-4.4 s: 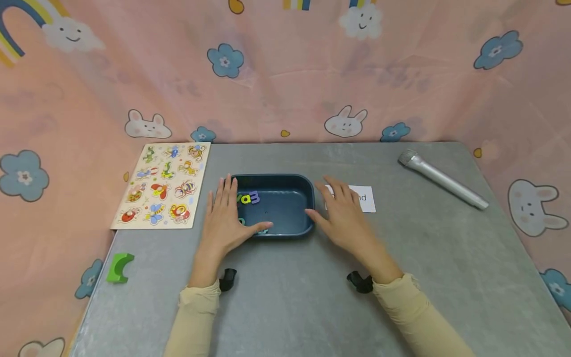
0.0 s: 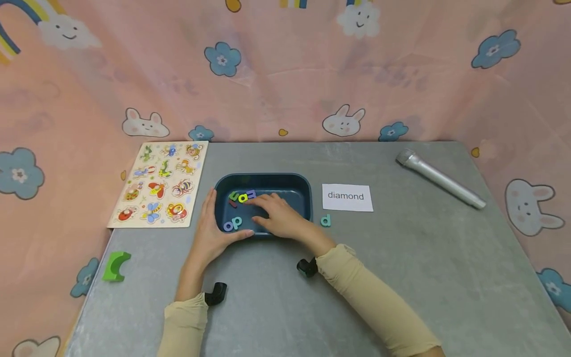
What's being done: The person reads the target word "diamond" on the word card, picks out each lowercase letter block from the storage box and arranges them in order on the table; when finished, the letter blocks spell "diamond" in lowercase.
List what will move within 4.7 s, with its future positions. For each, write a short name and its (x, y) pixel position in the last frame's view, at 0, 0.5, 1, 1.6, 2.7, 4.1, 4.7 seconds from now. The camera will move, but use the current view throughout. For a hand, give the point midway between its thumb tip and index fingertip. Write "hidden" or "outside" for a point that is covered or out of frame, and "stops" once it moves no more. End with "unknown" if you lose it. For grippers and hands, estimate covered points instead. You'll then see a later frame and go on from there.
dark red letter i: (233, 204) (238, 207) (242, 209) (250, 210) (336, 209) (335, 221) (335, 221)
right hand: (257, 211) (243, 209) (250, 214) (261, 214) (340, 212) (326, 201) (265, 207)

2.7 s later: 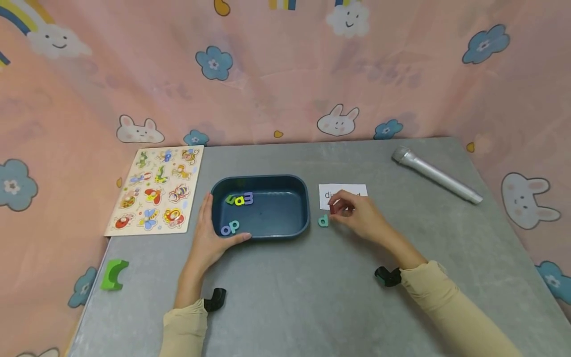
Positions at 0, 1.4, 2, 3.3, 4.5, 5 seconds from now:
dark red letter i: (333, 209) (333, 221) stops
yellow letter a: (239, 200) (239, 200) (239, 200) (248, 208) (343, 214) (342, 219)
right hand: (337, 212) (323, 201) (262, 210) (259, 210) (349, 217) (348, 222)

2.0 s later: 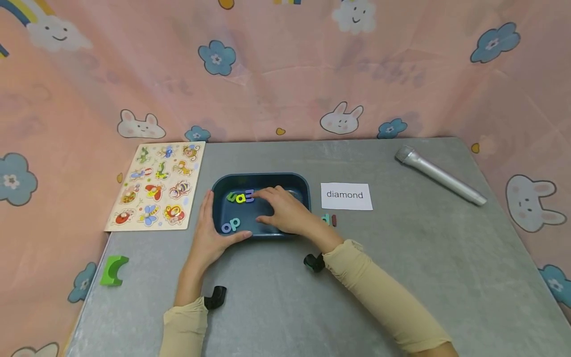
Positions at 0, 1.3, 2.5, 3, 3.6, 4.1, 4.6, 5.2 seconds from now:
yellow letter a: (240, 198) (249, 205) (345, 213) (343, 219) stops
purple letter m: (249, 196) (249, 196) (249, 196) (249, 196) (249, 196) (249, 196) (249, 196) (257, 206)
right hand: (263, 208) (260, 208) (350, 216) (350, 221) (335, 206) (286, 203) (258, 206) (262, 209)

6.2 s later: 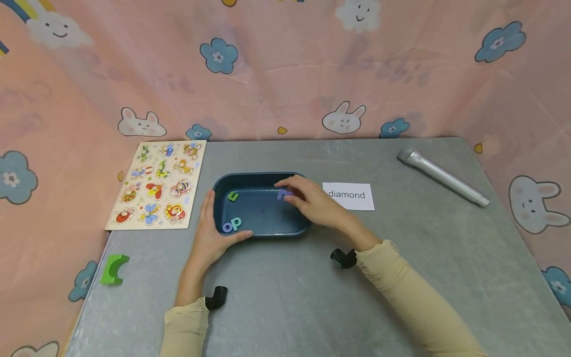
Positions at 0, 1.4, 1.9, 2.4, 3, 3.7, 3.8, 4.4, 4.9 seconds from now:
purple letter m: (285, 195) (362, 218) stops
lavender letter o: (227, 227) (227, 227) (227, 227) (227, 227) (227, 227) (227, 227) (227, 227) (227, 227) (241, 217)
right hand: (288, 194) (367, 220) (365, 221) (335, 200) (271, 210) (249, 220) (244, 219) (237, 227) (250, 217)

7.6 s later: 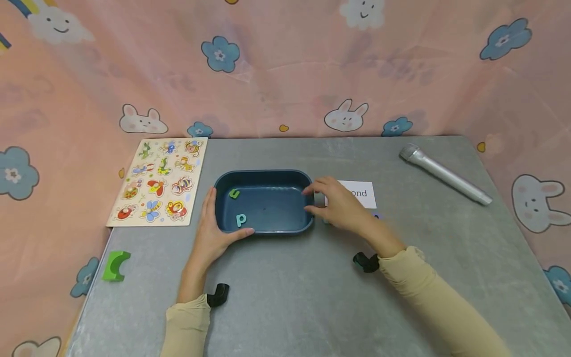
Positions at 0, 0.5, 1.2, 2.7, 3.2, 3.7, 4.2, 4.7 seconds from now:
green letter n: (235, 193) (235, 193) (234, 194) (319, 189) (370, 200) (389, 214) (386, 219) (386, 219)
right hand: (313, 203) (259, 204) (245, 202) (321, 193) (372, 202) (393, 214) (389, 219) (370, 206)

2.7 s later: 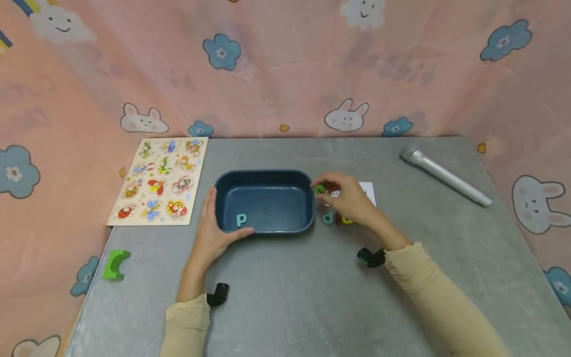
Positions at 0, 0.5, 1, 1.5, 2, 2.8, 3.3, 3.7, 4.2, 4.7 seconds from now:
green letter n: (319, 189) (371, 200) (389, 214) (387, 219) stops
teal letter d: (241, 219) (241, 219) (241, 219) (241, 219) (241, 219) (241, 219) (241, 219) (241, 219) (245, 220) (254, 216)
right hand: (321, 193) (373, 202) (393, 215) (390, 219) (370, 206) (293, 196) (258, 215) (250, 219) (253, 221) (258, 219)

